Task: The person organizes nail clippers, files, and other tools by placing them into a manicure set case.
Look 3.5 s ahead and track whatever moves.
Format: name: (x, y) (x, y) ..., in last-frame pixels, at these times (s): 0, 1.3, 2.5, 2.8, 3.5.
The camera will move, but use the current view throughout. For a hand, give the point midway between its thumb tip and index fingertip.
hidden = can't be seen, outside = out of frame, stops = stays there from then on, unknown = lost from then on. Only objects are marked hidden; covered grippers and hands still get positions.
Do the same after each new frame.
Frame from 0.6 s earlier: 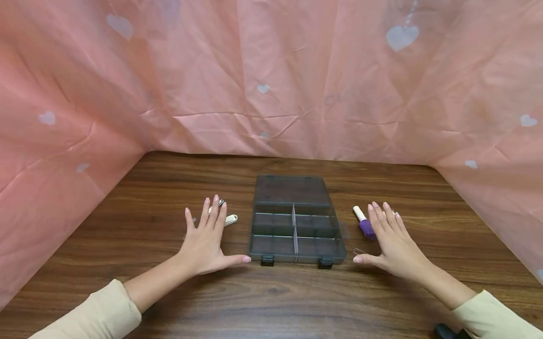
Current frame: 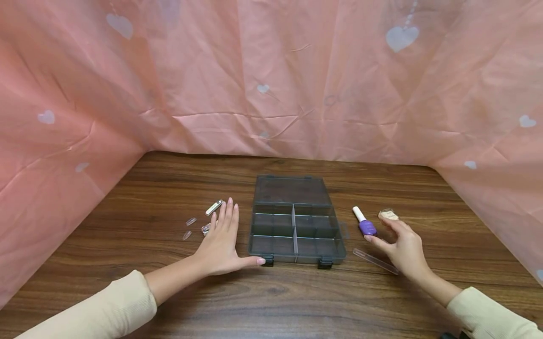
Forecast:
purple nail polish bottle: (364, 222) (363, 222) (358, 208) (346, 206) (322, 212)
right hand: (378, 227) (374, 236) (371, 218) (360, 215) (338, 217)

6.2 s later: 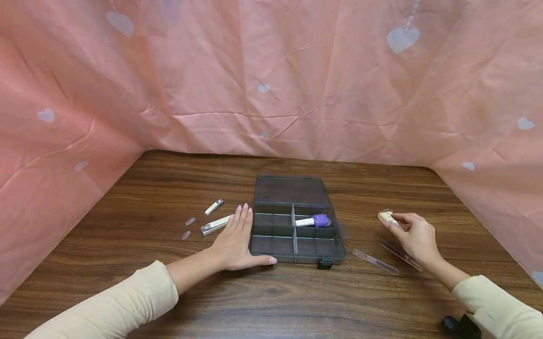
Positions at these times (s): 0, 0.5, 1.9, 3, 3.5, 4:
cream nail polish bottle: (389, 219) (391, 221) (389, 219) (376, 213) (360, 214) (340, 215)
right hand: (394, 220) (405, 225) (405, 227) (394, 214) (376, 214) (355, 214)

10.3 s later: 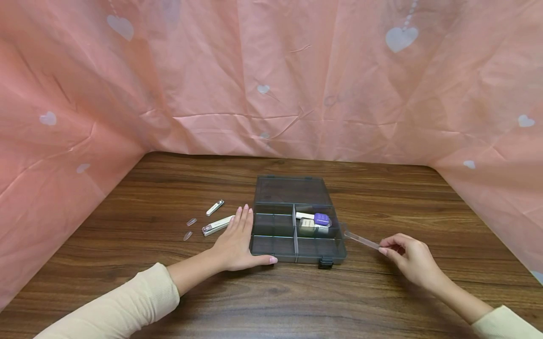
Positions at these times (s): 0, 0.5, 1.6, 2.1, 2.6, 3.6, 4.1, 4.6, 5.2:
clear glass nail file: (366, 242) (371, 236) (326, 236) (318, 240) stops
right hand: (385, 249) (390, 243) (340, 238) (335, 241) (334, 242) (376, 235) (400, 244) (415, 257) (422, 267)

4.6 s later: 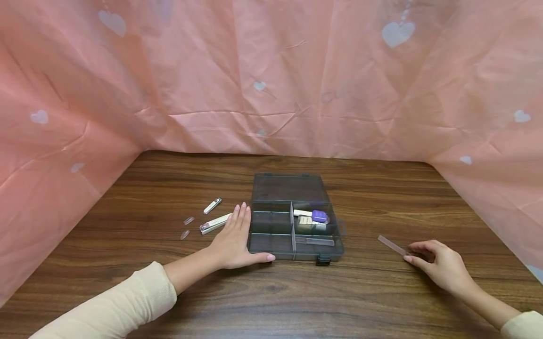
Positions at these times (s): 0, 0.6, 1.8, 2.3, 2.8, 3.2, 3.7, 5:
clear glass nail file: (399, 250) (398, 251) (381, 240) (375, 232) (360, 232) (343, 233) (326, 238) (316, 243)
right hand: (412, 253) (419, 263) (403, 246) (397, 238) (383, 238) (365, 239) (348, 242) (334, 239)

